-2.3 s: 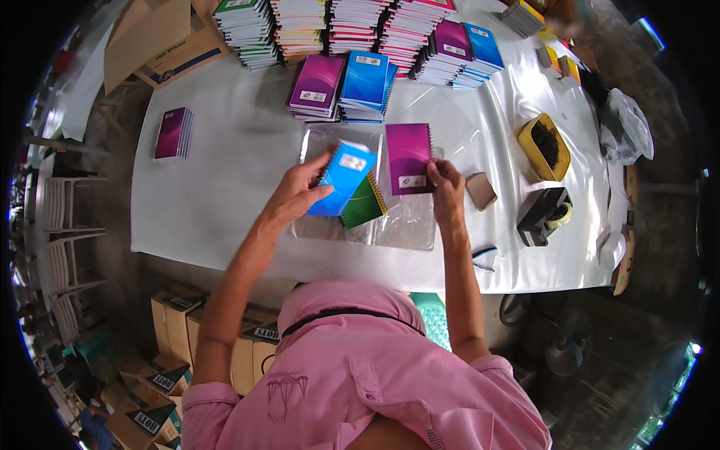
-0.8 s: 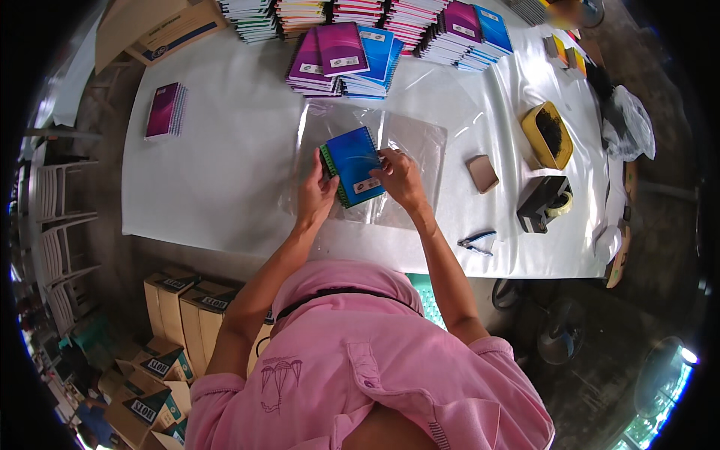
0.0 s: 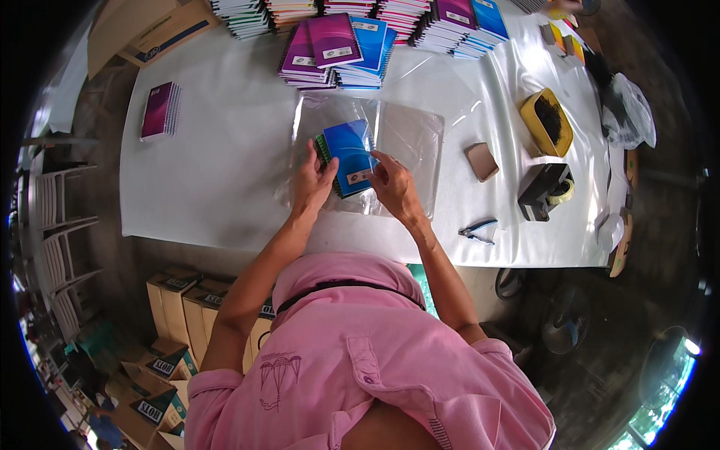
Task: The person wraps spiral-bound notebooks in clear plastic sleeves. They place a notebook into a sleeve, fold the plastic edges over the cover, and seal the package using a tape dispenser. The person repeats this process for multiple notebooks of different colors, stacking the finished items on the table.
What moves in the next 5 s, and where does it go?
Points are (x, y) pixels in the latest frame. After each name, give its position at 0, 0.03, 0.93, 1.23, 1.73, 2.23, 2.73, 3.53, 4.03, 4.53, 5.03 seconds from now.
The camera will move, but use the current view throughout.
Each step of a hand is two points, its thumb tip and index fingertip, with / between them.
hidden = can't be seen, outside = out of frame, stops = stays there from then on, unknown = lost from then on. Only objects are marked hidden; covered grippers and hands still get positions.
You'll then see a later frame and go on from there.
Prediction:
clear plastic sheet: (349, 160) (349, 160) (349, 160) (335, 161) (330, 163) (333, 164) (345, 163) (347, 162) (347, 165) (349, 167) (356, 153)
left hand: (334, 163)/(310, 140) (335, 163)/(309, 139) (311, 187)/(267, 165) (300, 215)/(265, 190) (313, 223)/(284, 193) (307, 191)/(300, 147) (335, 154)/(356, 150) (339, 153)/(359, 146) (342, 150)/(378, 122) (346, 152)/(390, 113) (336, 114)/(338, 77)
right hand: (372, 175)/(374, 153) (372, 175)/(373, 152) (372, 178)/(360, 172) (369, 178)/(357, 171) (339, 197)/(341, 191) (331, 197)/(332, 192) (353, 187)/(350, 181) (371, 192)/(352, 178) (368, 189)/(349, 177) (382, 170)/(359, 157) (393, 169)/(364, 158)

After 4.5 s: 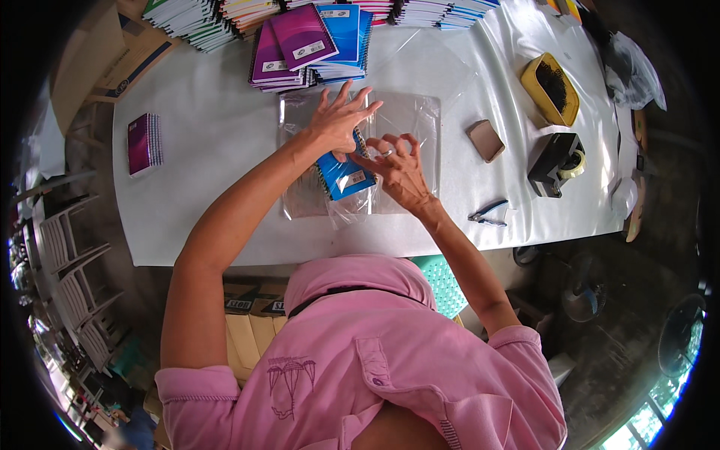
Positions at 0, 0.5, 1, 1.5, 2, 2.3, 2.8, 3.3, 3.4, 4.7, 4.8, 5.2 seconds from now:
stack of spiral notebooks with blue and purple outer covers: (344, 166) (344, 159) (344, 158) (340, 164) (337, 161) (344, 152) (342, 149) (343, 146) (342, 144) (356, 155) (345, 153) (347, 152)
clear plastic sheet: (344, 166) (349, 154) (344, 155) (340, 167) (337, 164) (344, 154) (342, 152) (343, 148) (342, 147) (355, 156) (345, 155) (347, 154)
left hand: (339, 150)/(381, 102) (320, 116)/(314, 78) (335, 170)/(314, 157) (323, 179)/(295, 128) (295, 174)/(273, 118) (307, 147)/(298, 110) (306, 180)/(301, 151) (331, 168)/(338, 143) (330, 162)/(336, 140) (311, 166)/(347, 140) (303, 167)/(338, 139) (304, 165)/(343, 136)
right hand: (379, 166)/(353, 157) (392, 162)/(359, 157) (348, 159)/(368, 134) (354, 185)/(363, 124) (379, 193)/(383, 128) (346, 177)/(358, 129) (375, 181)/(384, 139) (345, 172)/(356, 145) (350, 160)/(358, 147) (559, 182)/(558, 185) (557, 178)/(555, 182) (562, 197)/(559, 190)

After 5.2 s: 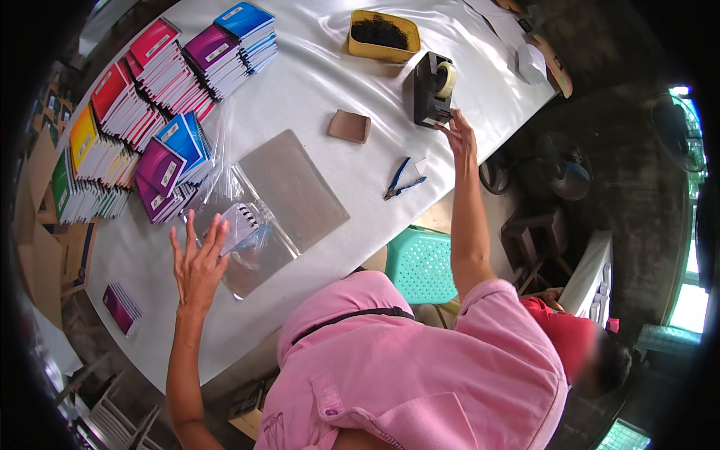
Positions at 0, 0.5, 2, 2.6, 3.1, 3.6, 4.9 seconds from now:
stack of spiral notebooks with blue and purple outer covers: (237, 227) (234, 228) (224, 236) (221, 240) (230, 234) stops
clear plastic sheet: (238, 228) (234, 230) (225, 238) (221, 240) (229, 231) stops
left hand: (219, 258)/(223, 219) (225, 254)/(226, 222) (232, 256)/(178, 218) (203, 245)/(176, 217) (225, 248)/(208, 216) (225, 269)/(207, 241) (228, 241)/(220, 225)
right hand: (457, 112)/(452, 108) (316, 178)/(315, 184) (261, 243)/(236, 207) (233, 230)/(212, 222) (226, 202)/(225, 199) (266, 236)/(250, 196) (225, 229)/(231, 217)

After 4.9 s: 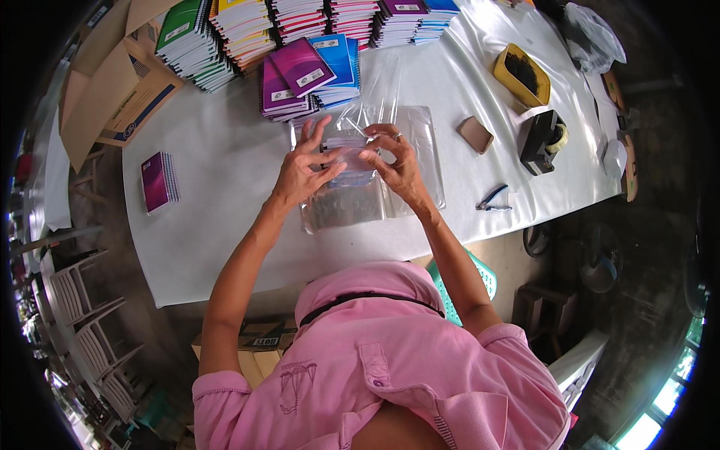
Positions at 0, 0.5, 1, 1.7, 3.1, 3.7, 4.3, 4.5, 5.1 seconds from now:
stack of spiral notebooks with blue and purple outer covers: (349, 160) (349, 155) (348, 154) (348, 157) (360, 192) (349, 167) (365, 194) (248, 193) (144, 182)
clear plastic sheet: (349, 160) (351, 148) (350, 152) (348, 153) (360, 195) (349, 167) (367, 195) (249, 195) (144, 183)
left hand: (340, 169)/(342, 151) (342, 169)/(342, 156) (339, 165)/(343, 147) (334, 162)/(346, 151) (351, 179)/(356, 168) (334, 161)/(345, 146) (296, 166)/(290, 146) (154, 200)/(150, 195) (135, 201)/(132, 196)
right hand: (358, 155)/(365, 149) (357, 117)/(359, 106) (359, 159)/(367, 148) (361, 154)/(357, 146) (361, 203)/(354, 201) (359, 178)/(362, 184) (373, 182)/(365, 168) (262, 181)/(264, 158) (169, 190)/(180, 170)

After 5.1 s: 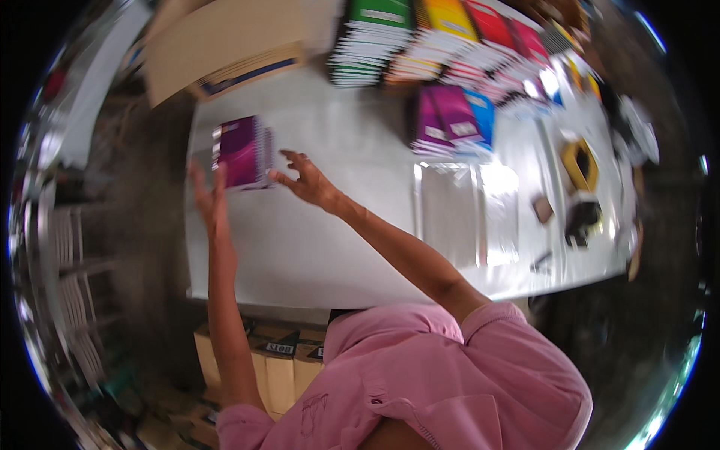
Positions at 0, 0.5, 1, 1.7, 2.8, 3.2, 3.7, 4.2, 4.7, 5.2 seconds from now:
clear plastic sheet: (452, 214) (467, 215) (488, 214) (478, 220) (476, 229) (475, 223) (466, 218) (472, 218) (468, 222) (481, 221)
black tape dispenser: (582, 222) (582, 222) (582, 222) (582, 222) (582, 222) (582, 222) (582, 222) (582, 222) (587, 227) (548, 176)
left hand: (224, 169)/(213, 160) (452, 198)/(455, 169) (464, 211)/(455, 183) (478, 229)/(481, 203) (469, 243)/(482, 212) (474, 245)/(494, 218) (477, 247)/(499, 235) (473, 242)/(499, 223) (471, 247)/(501, 223) (475, 251)/(505, 222)
right hand: (277, 174)/(287, 155) (478, 189)/(503, 177) (511, 238)/(511, 232) (503, 219)/(505, 214) (506, 237)/(502, 227) (539, 102)/(531, 106) (544, 103)/(538, 100) (574, 222)/(592, 232) (582, 232)/(588, 243) (543, 195)/(554, 199)

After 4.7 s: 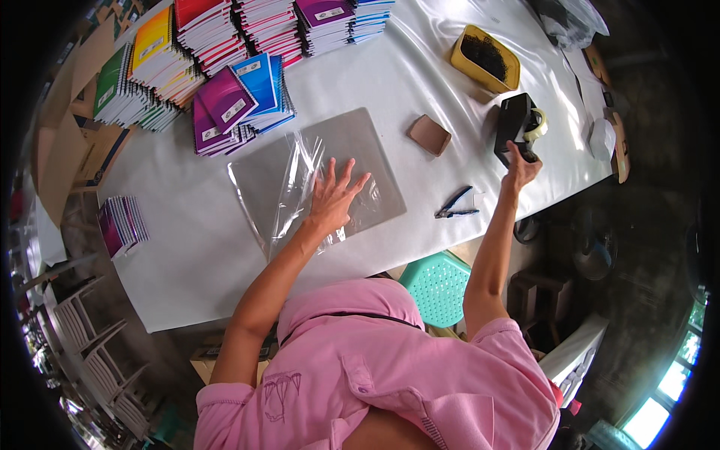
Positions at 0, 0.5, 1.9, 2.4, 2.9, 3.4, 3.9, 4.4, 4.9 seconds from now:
purple spiral notebook: (226, 99) (226, 99) (226, 99) (226, 99) (239, 86) (222, 150) (241, 154) hidden hidden
clear plastic sheet: (315, 191) (332, 183) (308, 176) stops
black tape dispenser: (519, 130) (396, 90) (357, 89) stops
purple spiral notebook: (324, 10) (324, 10) (323, 5) (276, 181) (213, 165) (211, 171) hidden hidden hidden
blue spiral notebook: (258, 82) (258, 82) (258, 82) (258, 82) (258, 82) (267, 81) (215, 123) (203, 104) (204, 148)
pink spiral notebook: outside outside outside outside outside outside outside (199, 58) (190, 113)
left hand: (343, 214)/(368, 173) (350, 216)/(371, 170) (288, 163)/(281, 140) (215, 149)/(284, 124) (182, 170)/(207, 156) (204, 149)/(218, 138) (198, 128)/(208, 111) (168, 106)/(204, 85) (147, 121)/(188, 99)
right hand: (510, 141)/(529, 152) (392, 119)/(422, 115) (346, 23)/(327, 12) (257, 115)/(241, 121) (231, 96)/(251, 78) (278, 83)/(303, 73) (243, 62)/(267, 40) (229, 50)/(249, 43) (215, 16)/(205, 10)

